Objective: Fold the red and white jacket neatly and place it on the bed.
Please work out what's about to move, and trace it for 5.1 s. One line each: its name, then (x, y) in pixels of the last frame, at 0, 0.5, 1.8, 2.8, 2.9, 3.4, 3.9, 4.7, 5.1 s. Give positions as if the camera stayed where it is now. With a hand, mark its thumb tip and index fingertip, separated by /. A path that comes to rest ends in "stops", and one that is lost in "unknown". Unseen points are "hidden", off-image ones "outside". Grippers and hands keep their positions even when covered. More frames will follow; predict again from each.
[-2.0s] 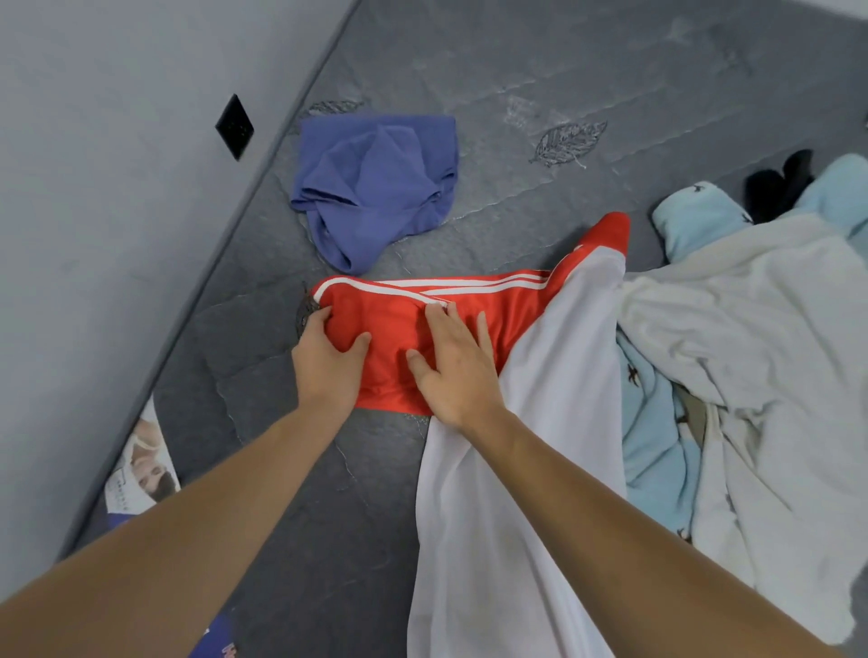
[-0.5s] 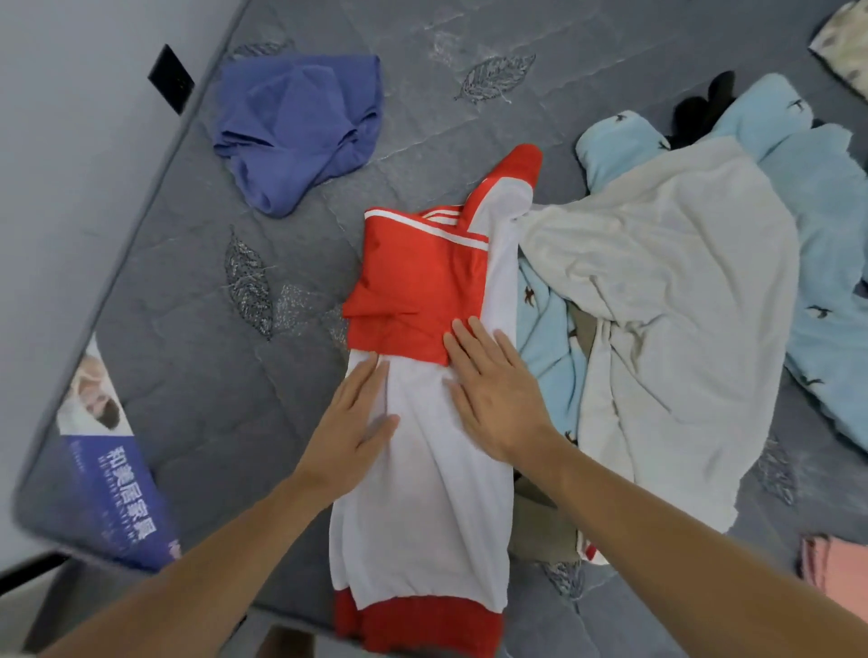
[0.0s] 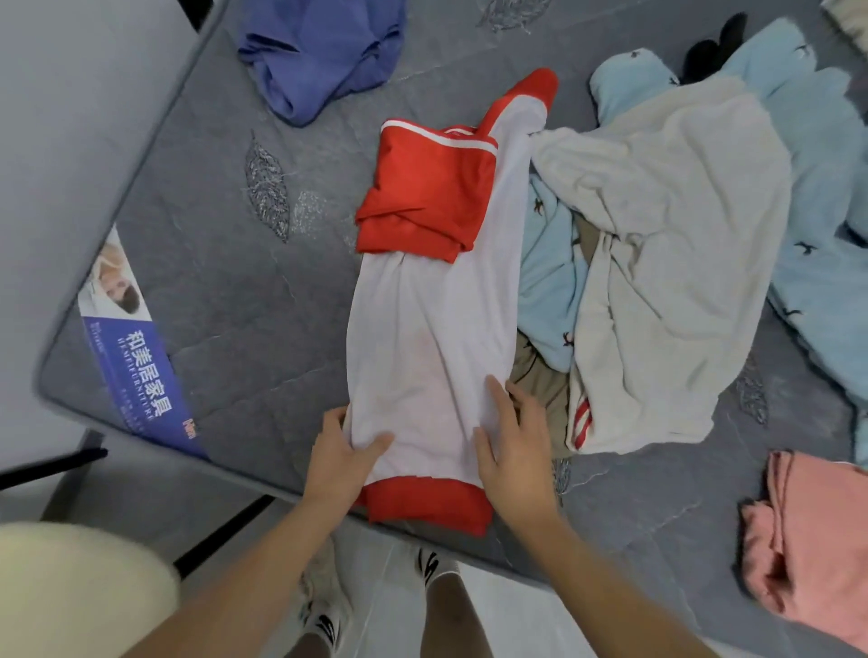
red and white jacket: (437, 312) (431, 326) (417, 340) (419, 280) (418, 282) (416, 293) (413, 311) (397, 266) (392, 270)
left hand: (392, 431)/(361, 411) (379, 469)/(372, 439) (346, 514)/(376, 498) (379, 369)/(373, 332) (375, 371)/(367, 337) (364, 438)/(385, 375) (334, 432)/(385, 386) (328, 196)/(327, 180) (385, 271)/(385, 229)
right hand: (484, 427)/(496, 380) (458, 468)/(466, 468) (468, 544)/(464, 494) (471, 347)/(485, 346) (467, 357)/(482, 354) (465, 435)/(448, 373) (488, 467)/(456, 423) (449, 188)/(459, 162) (410, 246)/(414, 207)

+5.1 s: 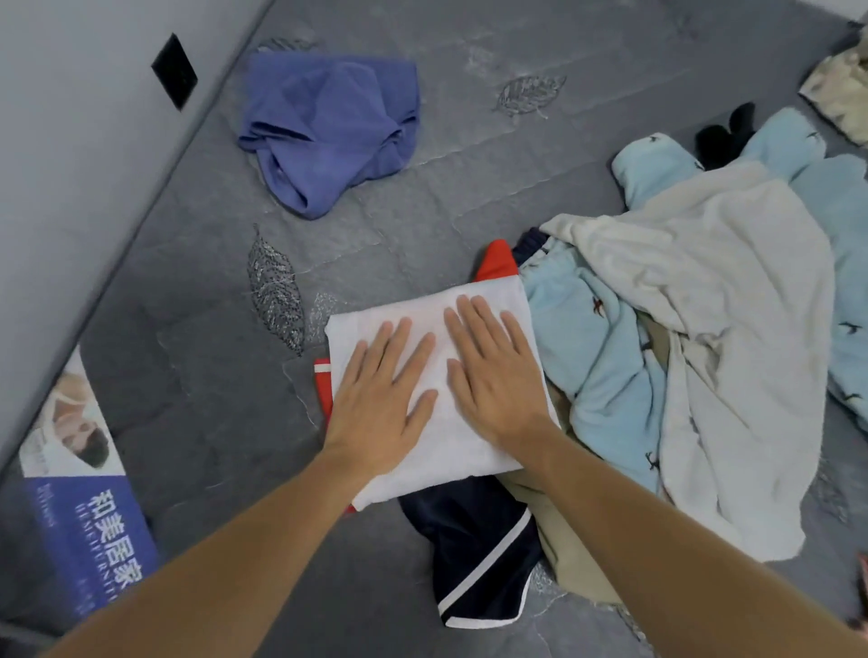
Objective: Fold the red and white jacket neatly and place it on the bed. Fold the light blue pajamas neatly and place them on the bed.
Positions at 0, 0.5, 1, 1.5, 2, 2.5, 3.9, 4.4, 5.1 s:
red and white jacket: (437, 387) (429, 381) (427, 382) (680, 457) hidden outside outside outside outside
light blue fleece pajama top: (848, 285) (848, 285) (848, 285) (848, 285) (848, 285) (848, 285) (848, 285) (848, 285) (842, 344)
left hand: (428, 389)/(424, 337) (385, 397)/(328, 388) (389, 384)/(368, 356) (646, 415)/(584, 350) unknown
right hand: (457, 357)/(457, 312) (496, 386)/(538, 344) (478, 357)/(500, 340) (784, 460)/(781, 406) unknown

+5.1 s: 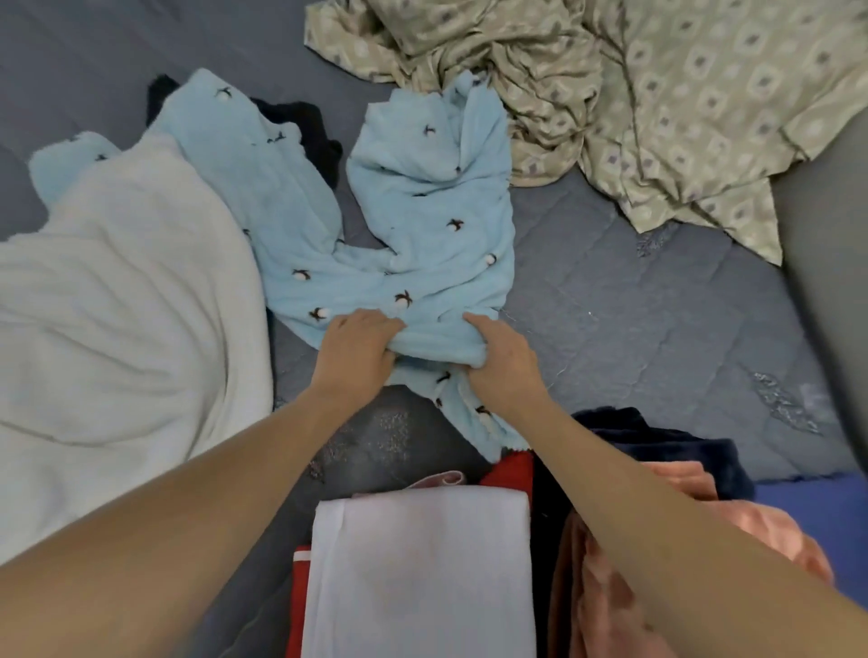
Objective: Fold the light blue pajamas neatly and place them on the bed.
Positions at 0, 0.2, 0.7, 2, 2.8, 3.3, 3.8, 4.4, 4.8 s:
light blue fleece pajama top: (407, 278) (425, 245) (467, 106) hidden hidden hidden outside outside outside
left hand: (383, 348)/(398, 325) (378, 264)/(406, 256) outside unknown
right hand: (461, 361)/(468, 318) (480, 299)/(498, 262) outside unknown

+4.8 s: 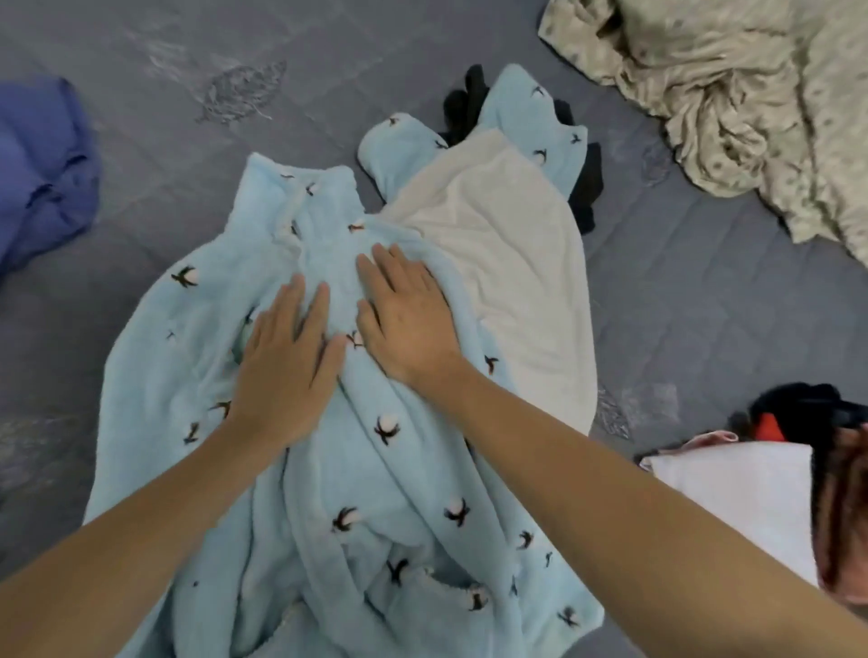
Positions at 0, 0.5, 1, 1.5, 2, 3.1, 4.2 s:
light blue fleece pajama top: (325, 434) (384, 495) (389, 538) (460, 542) (532, 472) (476, 391) (414, 408)
left hand: (339, 336)/(317, 289) (499, 468)/(451, 415) (530, 496)/(522, 516) (631, 440)/(569, 447) (683, 327)/(646, 312) (642, 356)/(634, 363) (442, 245)/(422, 252)
right hand: (372, 300)/(374, 261) (494, 413)/(499, 361) (545, 454)/(533, 444) (641, 433)/(618, 420) (705, 313)/(695, 310) (665, 305)/(668, 301) (513, 271)/(533, 283)

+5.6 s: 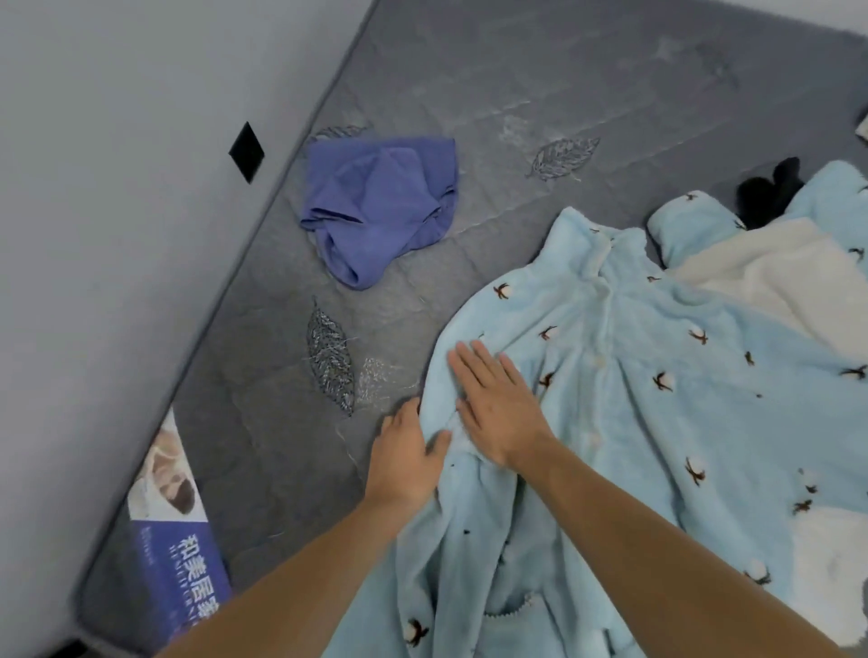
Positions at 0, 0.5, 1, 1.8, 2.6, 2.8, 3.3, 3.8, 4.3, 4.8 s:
light blue fleece pajama top: (610, 454) (587, 456) (555, 455) (555, 412) (554, 388) (534, 380) (531, 380) (574, 408) (578, 415) (576, 417)
left hand: (445, 430)/(422, 407) (399, 358)/(382, 359) (362, 381)/(364, 390) (303, 283)/(292, 299) (270, 309)/(268, 297) (252, 291)/(244, 296) (277, 340)/(279, 301) (451, 332)/(452, 295) (568, 304)/(560, 266) (568, 278)/(550, 270)
right hand: (463, 395)/(455, 347) (434, 333)/(436, 316) (377, 336)/(403, 344) (411, 278)/(424, 272) (371, 325)/(380, 283) (307, 335)/(314, 283) (303, 340)/(306, 299) (484, 318)/(492, 280) (612, 296)/(616, 264) (636, 274)/(649, 267)

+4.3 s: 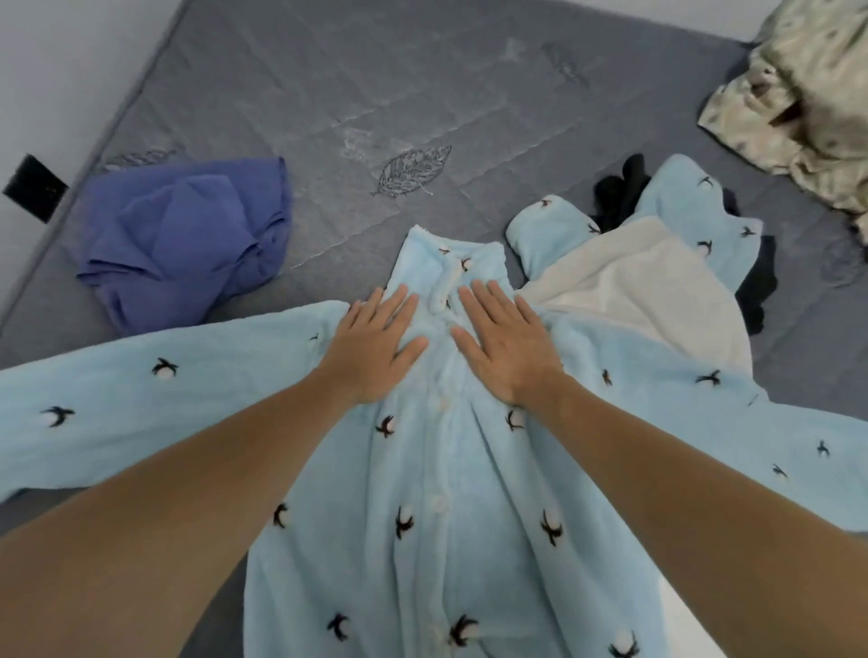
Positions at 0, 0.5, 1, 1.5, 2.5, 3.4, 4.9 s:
light blue fleece pajama top: (441, 468) (445, 466) (441, 450) (442, 451) (441, 450) (439, 461) (519, 435)
left hand: (419, 339)/(411, 295) (420, 308)/(403, 299) (401, 292)/(410, 281) (395, 289)/(399, 262) (390, 293)/(400, 263) (394, 295)/(403, 301) (685, 429)/(664, 362)
right hand: (459, 327)/(467, 288) (488, 295)/(507, 284) (493, 295)/(490, 286) (501, 297)/(505, 293) (528, 292)/(516, 273) (510, 301)/(516, 311) (784, 457)/(792, 418)

